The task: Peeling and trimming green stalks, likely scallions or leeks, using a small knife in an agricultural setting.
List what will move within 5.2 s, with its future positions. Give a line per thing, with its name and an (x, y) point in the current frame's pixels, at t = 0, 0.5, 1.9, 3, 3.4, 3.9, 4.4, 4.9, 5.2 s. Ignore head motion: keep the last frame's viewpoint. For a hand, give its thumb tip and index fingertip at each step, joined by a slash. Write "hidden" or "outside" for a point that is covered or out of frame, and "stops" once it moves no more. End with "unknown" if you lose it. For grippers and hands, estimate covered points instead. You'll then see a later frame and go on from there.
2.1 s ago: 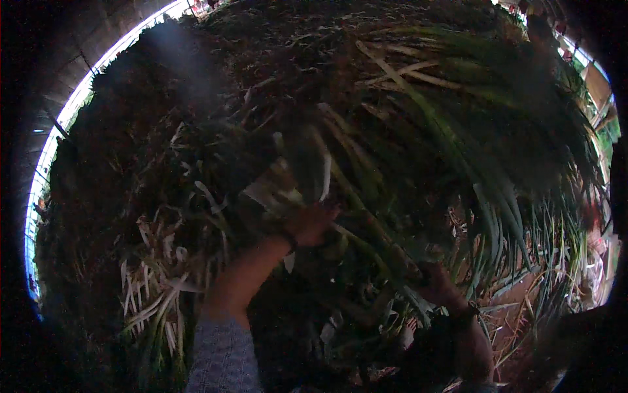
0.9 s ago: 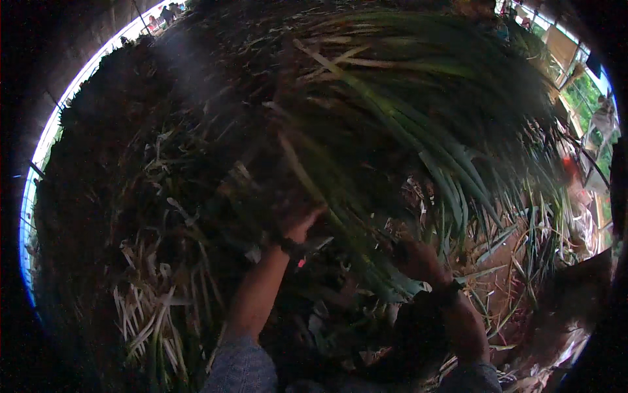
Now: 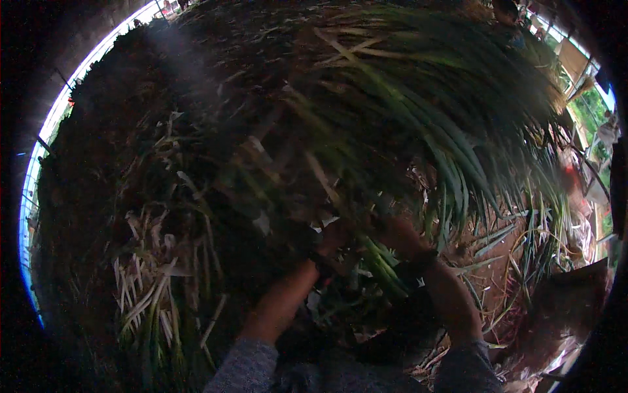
long green leek: (348, 219) (348, 214) (346, 223) (341, 219) (345, 220) (341, 220) (329, 209) stops
slender metal peeling tool: (371, 218) (356, 199) (387, 258) (372, 236) (387, 254) (394, 249) (383, 247) (372, 233) (370, 228)
left hand: (357, 233)/(357, 224) (355, 229)/(356, 220) (333, 220)/(338, 215) (334, 222)/(331, 211) (344, 237)/(328, 209) (331, 208)/(330, 196) (305, 178)/(314, 168) (302, 173)/(313, 169) (312, 177)/(313, 167)
right hand: (375, 230)/(376, 220) (357, 205)/(361, 196) (398, 276)/(402, 267) (379, 251)/(381, 239) (393, 266)/(394, 256) (400, 265)/(404, 257) (391, 258)/(393, 249) (384, 249)/(388, 238) (378, 241)/(381, 229)

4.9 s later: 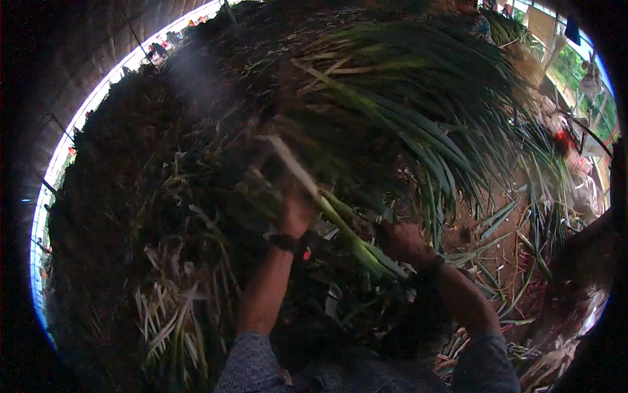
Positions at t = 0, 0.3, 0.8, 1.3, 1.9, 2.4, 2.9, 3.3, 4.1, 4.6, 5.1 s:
long green leek: (326, 208) (326, 210) (324, 215) (327, 217) (333, 229) (314, 231) (318, 232) (333, 242) (74, 242) hidden hidden
slender metal peeling tool: (368, 228) (365, 222) (358, 215) (361, 220) (367, 207) (367, 230) (370, 238) (383, 232) (411, 204) (407, 194) (423, 172)
left hand: (297, 183)/(307, 179) (307, 186)/(307, 179) (320, 197)/(316, 191) (313, 200)/(309, 196) (328, 209)/(326, 209) (289, 199)/(296, 195) (306, 204)/(301, 207) (322, 222)/(318, 220) (105, 225)/(101, 226) (279, 157)/(272, 148) (352, 66)/(344, 52)
right hand: (381, 240)/(384, 230) (374, 233)/(376, 222) (366, 232)/(366, 211) (372, 233)/(373, 221) (380, 221)/(380, 208) (380, 245)/(378, 235) (384, 252)/(384, 239) (397, 245)/(396, 238) (409, 228)/(410, 222) (416, 211)/(421, 217) (439, 191)/(437, 193)

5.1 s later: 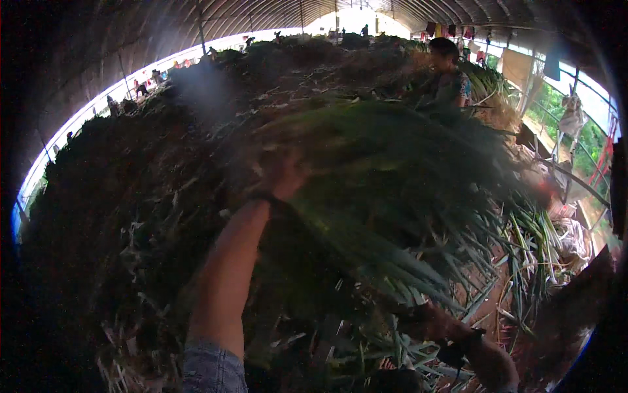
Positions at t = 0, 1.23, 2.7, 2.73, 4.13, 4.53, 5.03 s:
slender metal peeling tool: (388, 306) (409, 314) (403, 331) (404, 332) (411, 339) (409, 335) (418, 332)
bunch of unpeeled leeks: (348, 211) (387, 200) (351, 265) (353, 266) (358, 258) (350, 261) (352, 267)
left hand: (306, 167)/(298, 145) (364, 150)/(349, 128) (340, 258)/(331, 235) (336, 270)/(331, 248) (326, 171)/(315, 150) (322, 237)/(318, 212) (372, 263)/(366, 230)
right hand: (404, 330)/(402, 328) (421, 335)/(412, 327) (413, 357)/(406, 345) (414, 359)/(406, 346) (427, 362)/(421, 346) stops

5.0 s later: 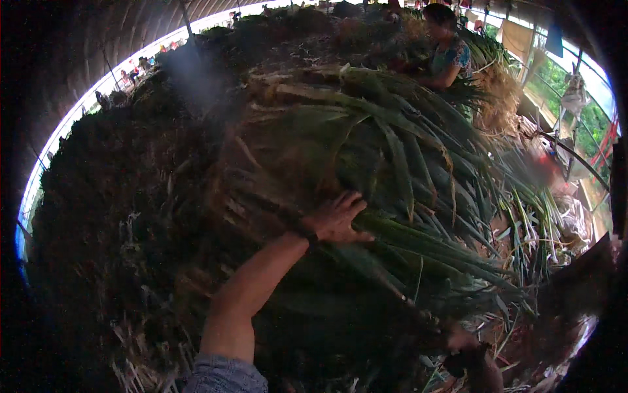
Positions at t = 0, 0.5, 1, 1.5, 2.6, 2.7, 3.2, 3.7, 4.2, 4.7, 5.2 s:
long green leek: hidden hidden hidden hidden (273, 328) (267, 328) (258, 315) (270, 318) (261, 312) (263, 312) (269, 322)
slender metal peeling tool: (419, 312) (416, 346) (429, 387) (384, 385) (353, 379) (345, 374) (323, 366) (324, 358) (322, 368) (320, 359) (322, 355)
bunch of unpeeled leeks: (348, 246) (324, 292) (318, 360) stops
left hand: (370, 240)/(363, 204) (359, 321)/(362, 289) outside/(330, 390) (278, 343)/(281, 338) (270, 328)/(263, 306) (264, 326)/(258, 304) (243, 310)/(250, 301) (260, 309)/(262, 302) (248, 298)/(251, 296) (251, 305)/(254, 298) (254, 321)/(258, 306)
right hand: (425, 344)/(422, 323) (422, 368)/(418, 351) outside/(426, 384) outside/(408, 385) (365, 389)/(367, 382) (363, 386)/(365, 379) (335, 381)/(344, 369) (341, 376)/(349, 364) (343, 383)/(354, 376) (338, 377)/(345, 365) (340, 376)/(345, 362)

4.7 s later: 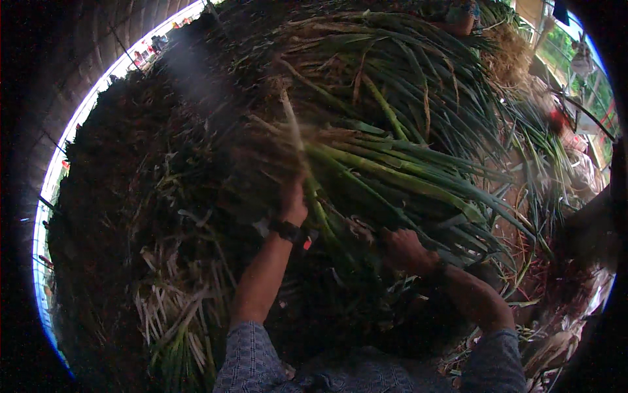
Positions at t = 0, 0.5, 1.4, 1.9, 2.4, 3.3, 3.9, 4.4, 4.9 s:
long green leek: (310, 183) (317, 184) (305, 199) (308, 185) (304, 188) (306, 201) (309, 201) (318, 212) (321, 217)
slender metal peeling tool: (361, 229) (363, 223) (355, 230) (358, 218) (356, 225) (354, 225) (353, 224) (356, 215) (344, 202)
left hand: (301, 173)/(303, 172) (305, 180)/(309, 170) (294, 220)/(296, 197) (304, 198)/(305, 183) (302, 200)/(303, 190) (300, 193)/(307, 188) (307, 197)/(307, 191) (316, 198)/(320, 197) (316, 205)/(326, 206)
right hand: (378, 248)/(384, 237) (380, 247)/(384, 232) (375, 248)/(377, 237) (374, 243)/(377, 228) (374, 242)/(375, 229) (372, 242)/(375, 228) (371, 243)/(373, 231) (373, 241)/(372, 227) (362, 226)/(365, 212)

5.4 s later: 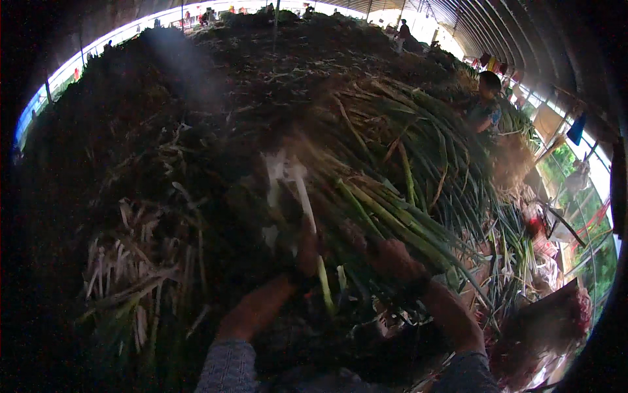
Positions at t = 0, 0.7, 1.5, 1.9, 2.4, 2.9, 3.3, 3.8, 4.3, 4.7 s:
long green leek: (315, 241) (309, 247) (234, 205) (116, 164) hidden hidden hidden hidden hidden hidden
long green leek: hidden hidden hidden hidden hidden (330, 229) (320, 236) (324, 241) (319, 236) (326, 240)
slender metal peeling tool: (355, 236) (348, 235) (385, 233) hidden hidden hidden hidden (377, 281) (352, 254) (342, 238)
left hand: (310, 225)/(322, 234) (299, 233)/(314, 248) (215, 188)/(230, 187) (120, 164)/(125, 168) (268, 217)/(268, 221) (320, 212)/(318, 212) (312, 231)/(313, 214) (304, 230)/(307, 221) (312, 243)/(304, 224) (311, 239)/(313, 228)
right hand: (371, 251)/(371, 242) (359, 245)/(360, 237) (393, 250)/(389, 239) (398, 273)/(394, 263) (400, 287)/(393, 278) (391, 287)/(393, 276) (389, 296)/(389, 285) (374, 290)/(378, 283) (357, 261)/(362, 259) (342, 245)/(351, 241)

